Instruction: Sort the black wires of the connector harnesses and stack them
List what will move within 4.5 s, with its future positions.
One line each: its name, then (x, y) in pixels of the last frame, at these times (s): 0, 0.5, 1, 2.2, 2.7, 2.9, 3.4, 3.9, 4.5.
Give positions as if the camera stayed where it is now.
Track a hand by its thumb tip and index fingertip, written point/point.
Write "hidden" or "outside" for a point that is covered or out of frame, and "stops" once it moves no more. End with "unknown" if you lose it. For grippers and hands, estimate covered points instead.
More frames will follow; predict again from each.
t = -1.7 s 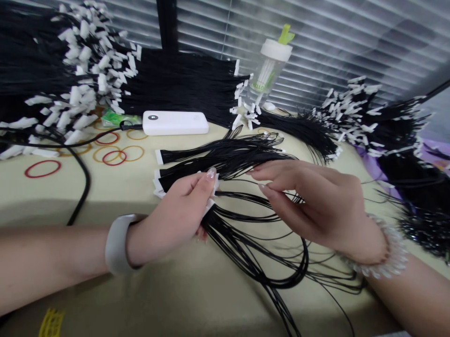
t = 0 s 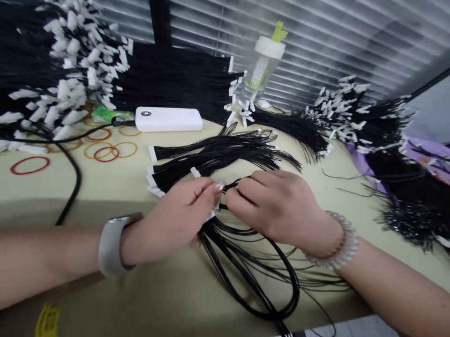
looped black wire harness with white connectors: (229, 243) (230, 240) (227, 239) (234, 242) (236, 240) (236, 241) (235, 249) (235, 250) (233, 252)
left hand: (224, 185)/(212, 209) (219, 174)/(211, 202) (218, 174)/(211, 198) (224, 182)/(214, 205) (225, 182)/(215, 205) (225, 182)/(215, 206) (229, 189)/(215, 212) (230, 193)/(214, 216) (230, 197)/(213, 219)
right hand: (237, 195)/(236, 199) (242, 202)/(253, 192) (236, 230)/(247, 241) unknown

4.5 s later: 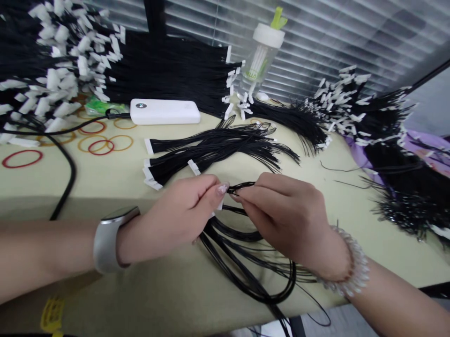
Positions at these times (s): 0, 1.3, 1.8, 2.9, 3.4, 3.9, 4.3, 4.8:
looped black wire harness with white connectors: (231, 242) (227, 242) (228, 243) (230, 247) (234, 249) (231, 233) (231, 222) (226, 223)
left hand: (227, 187)/(210, 210) (226, 179)/(208, 203) (230, 186)/(210, 208) (234, 188)/(216, 212) (235, 192)/(217, 214) (225, 173)/(212, 197) (216, 161)/(210, 186) (221, 166)/(213, 189)
right hand: (251, 199)/(243, 206) (251, 208)/(263, 224) (252, 208)/(255, 220) (252, 210)/(265, 224) (251, 208)/(263, 225) (255, 192)/(275, 169) (253, 218)/(280, 229) (227, 216)/(234, 232)

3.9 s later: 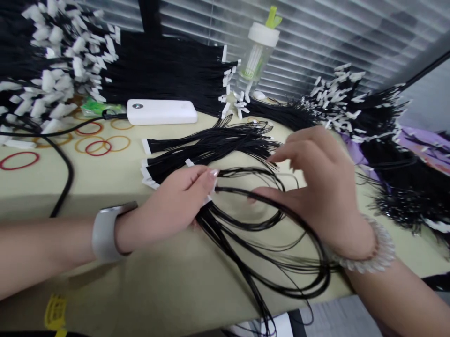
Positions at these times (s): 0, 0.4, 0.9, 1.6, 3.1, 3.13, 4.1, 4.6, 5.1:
looped black wire harness with white connectors: (229, 229) (229, 219) (224, 220) (227, 221) (228, 233) (227, 233) (228, 239) (227, 232) (225, 219)
left hand: (221, 171)/(210, 195) (213, 159)/(207, 184) (218, 164)/(211, 187) (218, 164)/(209, 190) (223, 170)/(210, 198) (223, 171)/(210, 198) (226, 181)/(211, 206) (223, 174)/(212, 196) (213, 157)/(207, 182)
right hand: (251, 189)/(270, 166) (250, 214)/(276, 225) (225, 213)/(232, 229) unknown

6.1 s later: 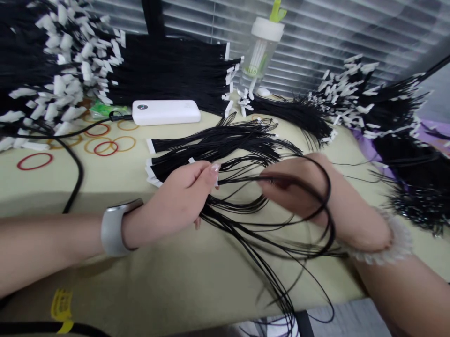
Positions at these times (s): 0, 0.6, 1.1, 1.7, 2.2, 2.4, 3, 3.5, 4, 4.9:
looped black wire harness with white connectors: (232, 223) (230, 225) (233, 233) (232, 236) (233, 235) (232, 236) (233, 237) (234, 240) (232, 216) (226, 220)
left hand: (222, 169)/(212, 191) (222, 169)/(212, 192) (224, 172)/(212, 198) (224, 177)/(210, 202) (226, 179)/(213, 203) (227, 179)/(214, 201) (226, 182)/(214, 204) (227, 183)/(213, 205) (214, 157)/(209, 183) (216, 159)/(210, 184)
right hand: (268, 182)/(270, 190) (306, 134)/(303, 126) (246, 187)/(246, 195) (244, 188)/(245, 198) (246, 192)/(247, 204) (246, 190)/(252, 203) (244, 190)/(247, 202) (239, 194)/(239, 204) (278, 184)/(317, 192) (229, 214)/(237, 227)

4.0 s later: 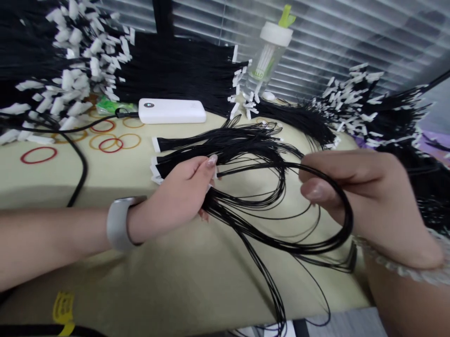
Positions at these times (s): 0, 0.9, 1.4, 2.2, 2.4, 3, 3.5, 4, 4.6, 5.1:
looped black wire harness with white connectors: (239, 220) (232, 224) (230, 227) (228, 228) (229, 228) (236, 226) (237, 228) (234, 234) (235, 239) (234, 239)
left hand: (222, 159)/(215, 185) (224, 162)/(216, 186) (224, 165)/(216, 188) (225, 167)/(215, 190) (225, 168)/(215, 191) (225, 166)/(215, 191) (226, 169)/(217, 193) (230, 175)/(218, 199) (233, 176)/(219, 202) (233, 178)/(215, 203)
right hand: (288, 189)/(326, 200) (235, 217)/(242, 231) (234, 218)/(235, 228) (231, 218)/(235, 225) (232, 217)/(237, 224) (335, 128)/(325, 119) (274, 166)/(276, 171) (248, 190)/(245, 197) (250, 195)/(251, 204) (247, 199)/(251, 207)

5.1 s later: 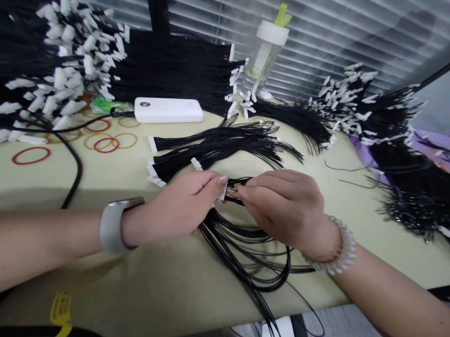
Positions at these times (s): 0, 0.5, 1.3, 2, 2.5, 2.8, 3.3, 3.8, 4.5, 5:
looped black wire harness with white connectors: (232, 237) (234, 243) (233, 223) (232, 222) (229, 215) (227, 218) (223, 224) (226, 225) (233, 224) (233, 227)
left hand: (230, 177)/(213, 202) (231, 184)/(213, 206) (221, 161)/(213, 188) (220, 159)/(212, 187) (218, 156)/(211, 181) (220, 158)/(212, 183) (222, 161)/(213, 186) (223, 164)/(213, 189) (222, 166)/(215, 189) (224, 169)/(215, 192)
right hand: (245, 197)/(249, 206) (242, 203)/(250, 212) (285, 153)/(291, 136) (260, 188)/(263, 178) (239, 220)/(269, 225) (230, 213)/(226, 218) (228, 216)/(230, 224) (241, 214)/(237, 225) (328, 126)/(325, 117) (266, 173)/(269, 180)

